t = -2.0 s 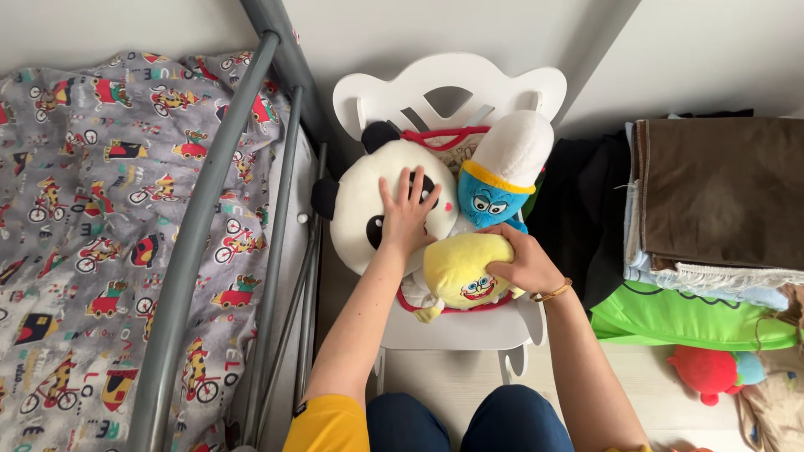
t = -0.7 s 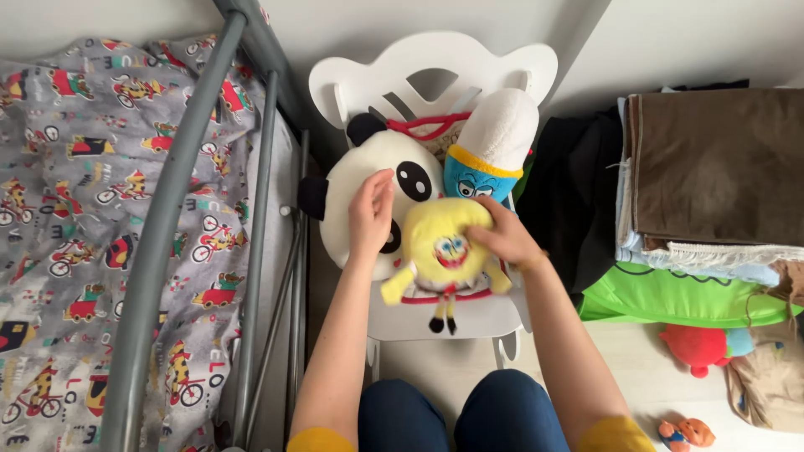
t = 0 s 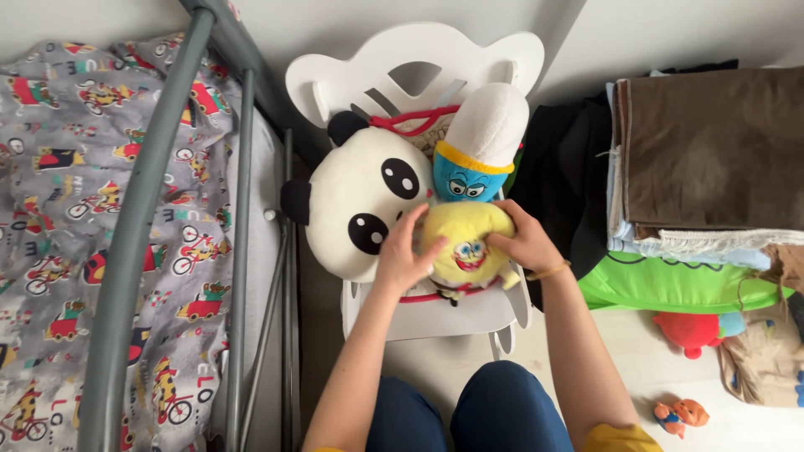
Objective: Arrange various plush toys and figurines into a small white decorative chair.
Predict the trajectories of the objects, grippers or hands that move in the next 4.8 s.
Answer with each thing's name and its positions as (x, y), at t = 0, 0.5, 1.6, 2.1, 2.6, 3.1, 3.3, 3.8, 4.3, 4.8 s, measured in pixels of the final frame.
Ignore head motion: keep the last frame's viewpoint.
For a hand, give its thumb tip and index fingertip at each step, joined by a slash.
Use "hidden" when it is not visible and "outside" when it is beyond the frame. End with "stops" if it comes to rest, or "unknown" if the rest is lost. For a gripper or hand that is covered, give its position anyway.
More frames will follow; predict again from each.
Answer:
yellow SpongeBob plush: (466, 242) (491, 239) (483, 253) (483, 253) (479, 256) (483, 247) (480, 247) (481, 242) (483, 252) (486, 268)
left hand: (447, 239)/(426, 206) (478, 250)/(455, 209) (472, 290)/(473, 279) (467, 291)/(473, 289) (462, 292)/(456, 297) (474, 291)/(466, 290) (475, 299)/(470, 297) (452, 262)/(445, 251) (433, 246)/(432, 222) (343, 204)/(275, 199)
right hand: (487, 237)/(487, 205) (503, 234)/(521, 212) (493, 261)/(505, 223) (492, 265)/(508, 225) (483, 268)/(506, 233) (485, 262)/(513, 228) (481, 263)/(504, 225) (482, 264)/(477, 230) (484, 274)/(481, 242) (417, 228)/(434, 214)

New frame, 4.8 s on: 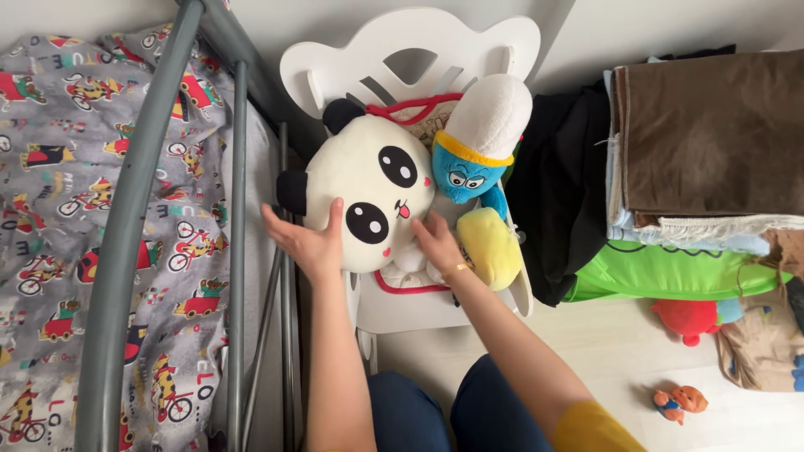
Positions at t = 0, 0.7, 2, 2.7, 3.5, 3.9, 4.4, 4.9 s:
panda head plush: (367, 192) (338, 225) (355, 211) (358, 211) (340, 226) stops
left hand: (335, 198)/(266, 195) (348, 248)/(313, 248) (377, 230)/(342, 198) (379, 225)/(343, 193) (431, 250)/(365, 190) unknown
right hand: (412, 221)/(428, 206) (389, 224)/(402, 209) (417, 226)/(404, 206) (461, 151)/(456, 127) (464, 189)/(491, 113) unknown

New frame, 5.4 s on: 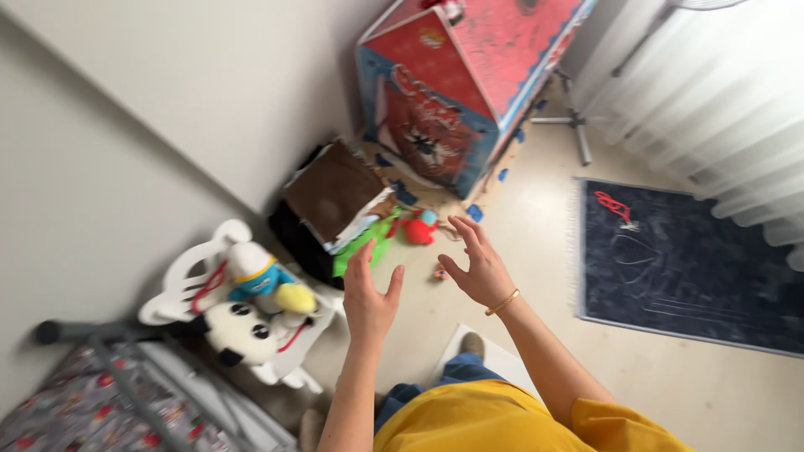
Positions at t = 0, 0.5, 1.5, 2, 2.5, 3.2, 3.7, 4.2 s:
small orange-haired figurine: (441, 272) (441, 272) (441, 272) (441, 272) (437, 271) (439, 268) (440, 263) (445, 246)
left hand: (402, 266)/(372, 239) (506, 221)/(481, 193) (475, 215)/(461, 194) (446, 255)/(441, 238) (436, 276)/(430, 260) (439, 275)/(435, 263) (442, 271)/(436, 256) (446, 250)/(438, 239)
right hand: (440, 259)/(450, 217) (531, 211)/(546, 169) (486, 215)/(499, 189) (449, 252)/(455, 234) (437, 273)/(438, 259) (440, 268)/(437, 259) (443, 263)/(438, 255) (446, 245)/(442, 236)

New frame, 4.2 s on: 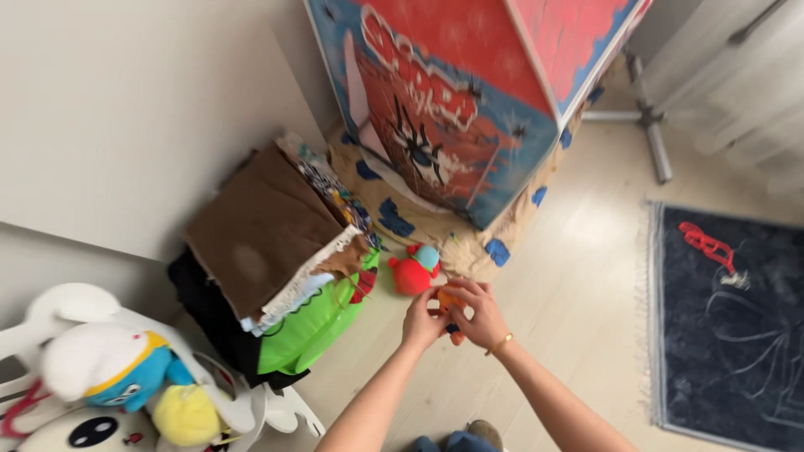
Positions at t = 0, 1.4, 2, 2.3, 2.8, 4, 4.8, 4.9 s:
small orange-haired figurine: (450, 309) hidden hidden hidden hidden (140, 358) (181, 334) (181, 333)

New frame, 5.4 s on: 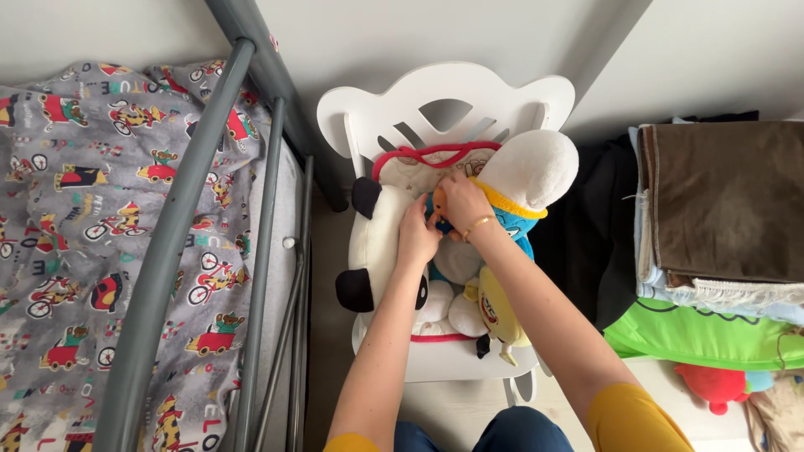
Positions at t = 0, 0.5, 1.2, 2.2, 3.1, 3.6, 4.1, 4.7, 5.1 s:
small orange-haired figurine: (442, 208) (445, 207) (448, 215) (445, 212) (433, 163) stops
left hand: (433, 217)/(425, 192) (437, 218)/(430, 196) (438, 228)/(430, 204) (433, 229)/(423, 208) (432, 305)/(410, 255) unknown
right hand: (448, 203)/(442, 187) (456, 228)/(445, 198) (455, 228)/(448, 207) (440, 230)/(437, 208) (470, 264)/(474, 210) unknown

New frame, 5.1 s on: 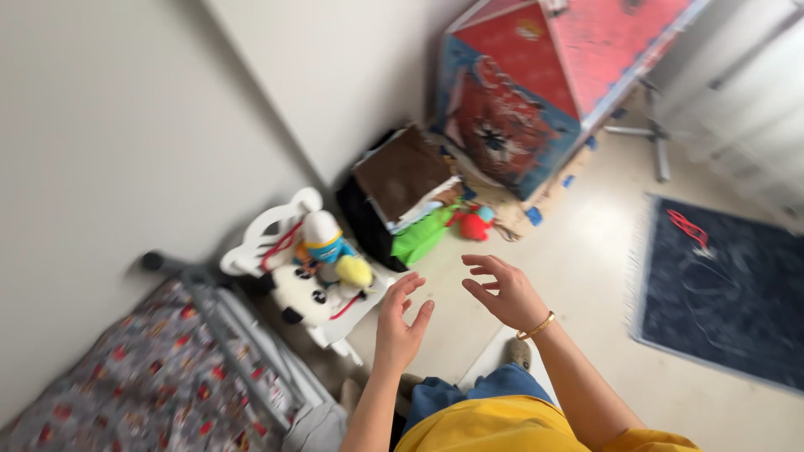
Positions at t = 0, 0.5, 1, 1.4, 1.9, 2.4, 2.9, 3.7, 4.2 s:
left hand: (432, 304)/(423, 282) (560, 262)/(549, 241) (603, 227)/(592, 208) (586, 185)/(577, 167) (564, 155)/(554, 138) (533, 154)/(525, 143) (482, 198)/(477, 189) (461, 230)/(455, 218) (462, 241)/(448, 223)
right hand: (466, 283)/(462, 259) (595, 255)/(592, 233) (638, 215)/(632, 194) (620, 175)/(616, 156) (591, 150)/(588, 129) (546, 146)/(545, 130) (490, 193)/(489, 177) (467, 231)/(460, 210) (464, 241)/(454, 219)

